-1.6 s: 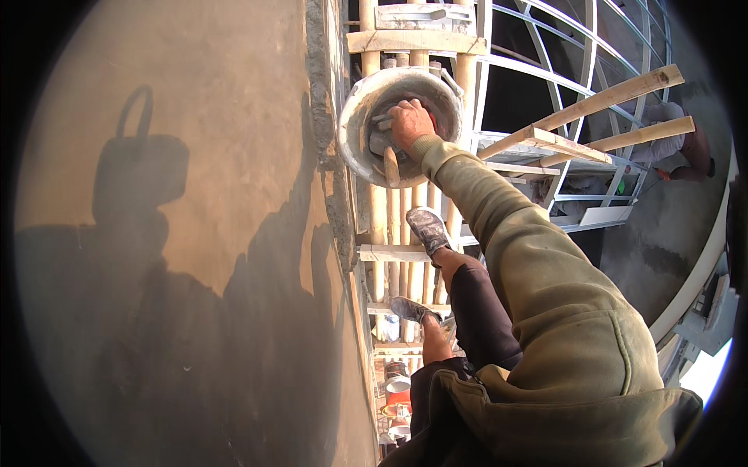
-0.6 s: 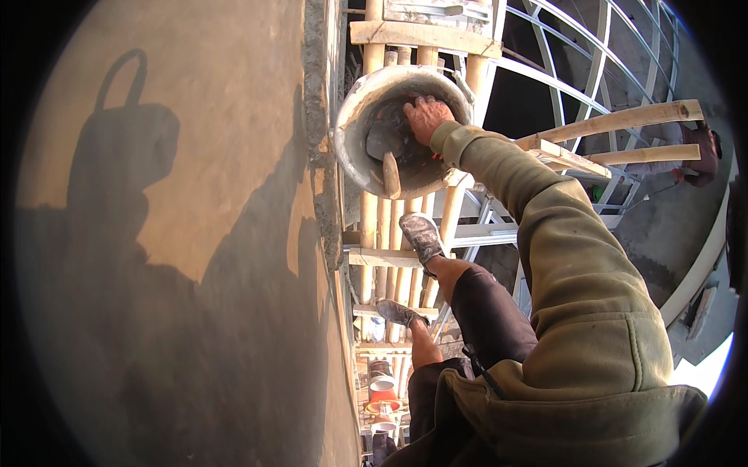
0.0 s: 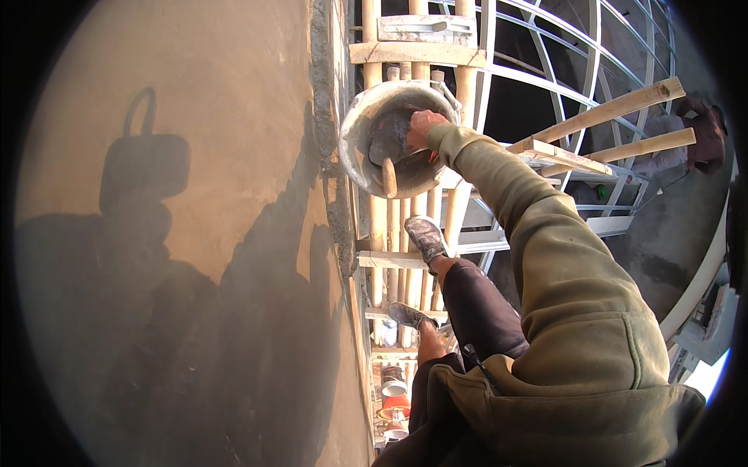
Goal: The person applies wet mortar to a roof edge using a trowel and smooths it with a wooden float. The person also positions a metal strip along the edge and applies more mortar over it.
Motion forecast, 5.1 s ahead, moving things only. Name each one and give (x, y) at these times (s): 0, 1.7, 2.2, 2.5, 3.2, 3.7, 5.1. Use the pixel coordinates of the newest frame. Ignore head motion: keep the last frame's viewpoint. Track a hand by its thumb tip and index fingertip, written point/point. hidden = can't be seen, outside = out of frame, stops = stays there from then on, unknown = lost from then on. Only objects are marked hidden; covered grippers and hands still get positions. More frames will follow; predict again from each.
left hand: (221, 444)/(233, 431) outside outside outside outside outside outside

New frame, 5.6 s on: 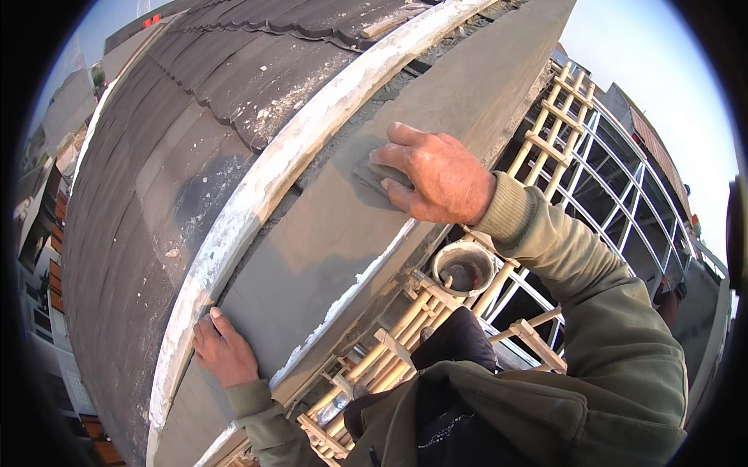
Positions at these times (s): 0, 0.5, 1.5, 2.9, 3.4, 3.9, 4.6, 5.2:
small mortar-covered wooden float: (381, 176) (405, 143) (386, 147) (514, 355) (480, 362) (472, 273) (459, 277) (470, 279)
left hand: (218, 314)/(213, 319) (217, 309)/(215, 318) (209, 318)/(207, 324) (190, 318)/(181, 317) (235, 332)/(211, 318) (317, 299)/(297, 292) (338, 297)/(319, 294) (334, 301)/(316, 299)
right hand: (400, 180)/(394, 164) (414, 156)/(407, 139) (401, 151)/(397, 133) (524, 351)/(518, 355) (485, 356)/(482, 360) (474, 275)/(479, 272) (460, 284)/(462, 281) (469, 277)/(468, 279)

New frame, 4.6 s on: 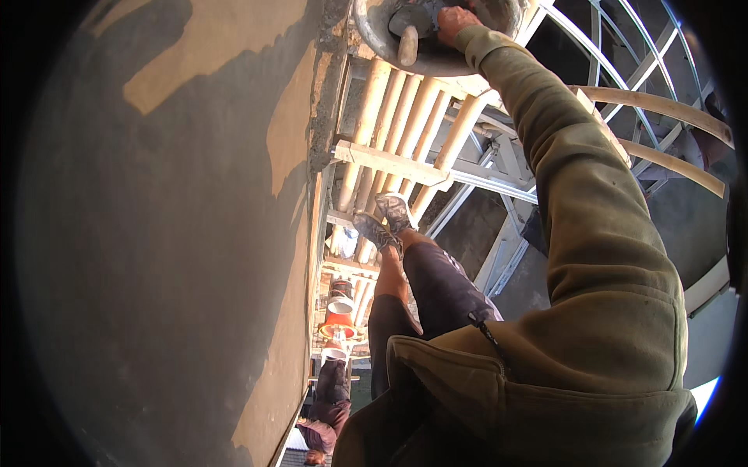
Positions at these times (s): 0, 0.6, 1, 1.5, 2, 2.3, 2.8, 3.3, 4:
small mortar-covered wooden float: (435, 18) (461, 29) (493, 46) hidden hidden outside outside outside outside
left hand: (190, 357)/(179, 332) (192, 386)/(183, 353) outside/(159, 438) outside/(170, 459) outside/(177, 464) outside/(170, 463) (263, 466)/(249, 460) (260, 459)/(247, 454) (259, 460)/(248, 455)
right hand: (441, 29)/(443, 22) (455, 16)/(455, 19) (521, 30)/(493, 20) unknown

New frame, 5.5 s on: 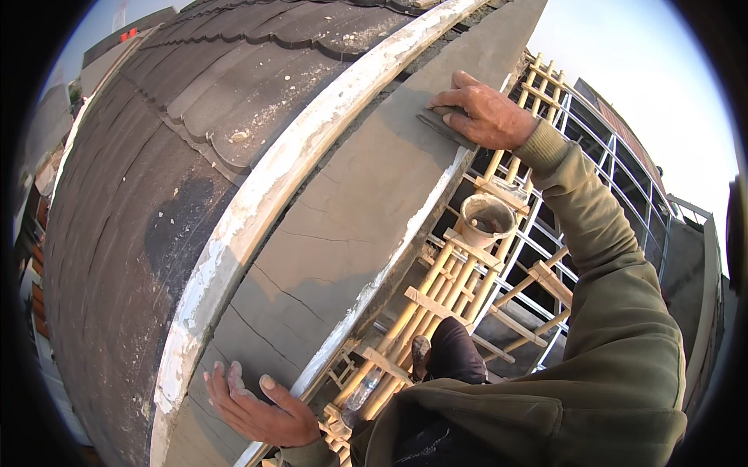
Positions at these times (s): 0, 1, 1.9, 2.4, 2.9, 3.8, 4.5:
small mortar-covered wooden float: (446, 124) (403, 170) (428, 123) (352, 228) (442, 132) (460, 71) (460, 63)
left hand: (258, 377)/(231, 368) (260, 373)/(232, 364) (269, 366)/(240, 349) (260, 377)/(233, 363) (277, 368)/(237, 349) (266, 369)/(232, 355) (266, 368)/(231, 356)
right hand: (450, 113)/(438, 105) (416, 159)/(402, 147) (431, 121)/(439, 119) (356, 220)/(344, 209) (432, 120)/(428, 110) (471, 67)/(459, 60) (469, 69)/(465, 47)

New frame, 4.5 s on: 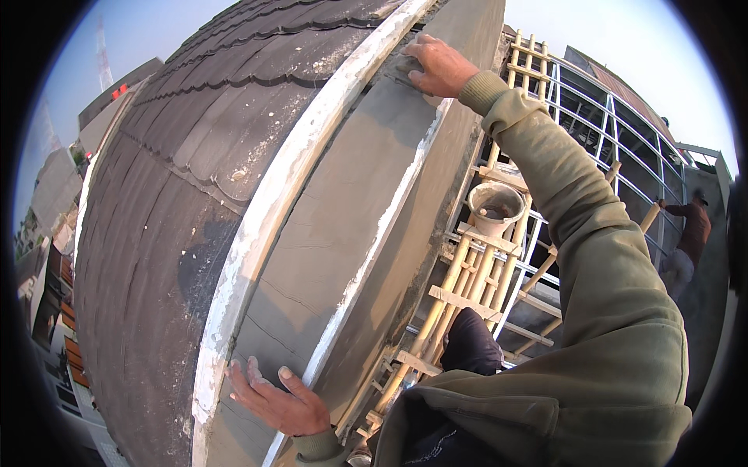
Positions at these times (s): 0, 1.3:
small mortar-covered wooden float: (406, 69) (394, 117)
right hand: (415, 71)/(407, 52) (396, 105)/(389, 100)

